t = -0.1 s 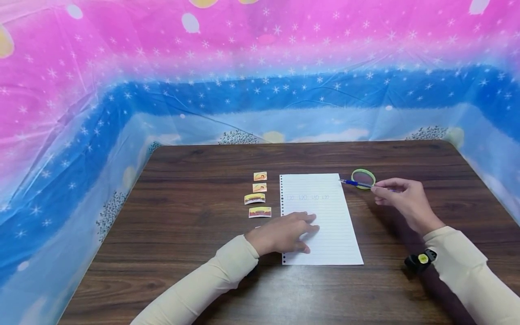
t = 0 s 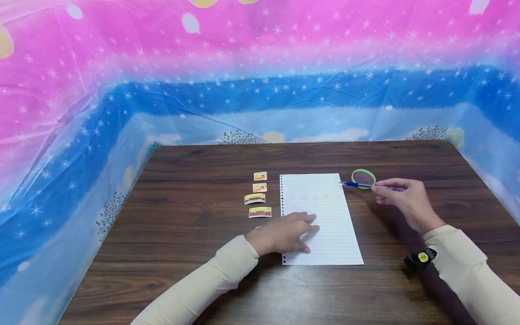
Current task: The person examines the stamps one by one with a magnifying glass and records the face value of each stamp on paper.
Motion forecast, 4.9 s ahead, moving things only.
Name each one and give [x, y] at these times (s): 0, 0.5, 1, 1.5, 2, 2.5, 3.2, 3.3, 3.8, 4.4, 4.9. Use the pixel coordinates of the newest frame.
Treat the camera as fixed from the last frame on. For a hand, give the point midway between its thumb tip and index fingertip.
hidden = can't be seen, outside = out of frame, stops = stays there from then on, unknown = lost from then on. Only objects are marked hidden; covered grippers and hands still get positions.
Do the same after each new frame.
blue ballpoint pen: [373, 187] [380, 181] [381, 180] [376, 182] [369, 186] stops
right hand: [362, 186] [366, 179] [359, 179] [349, 183] [341, 188] stops

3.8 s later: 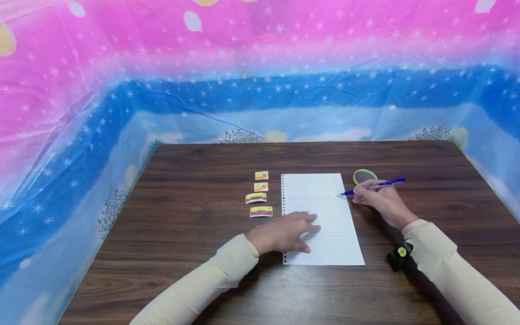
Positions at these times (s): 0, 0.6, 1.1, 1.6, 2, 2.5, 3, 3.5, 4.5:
right hand: [344, 188] [344, 190] [345, 190] [346, 189] [346, 190] [349, 187] [347, 187] [348, 186] [363, 186]

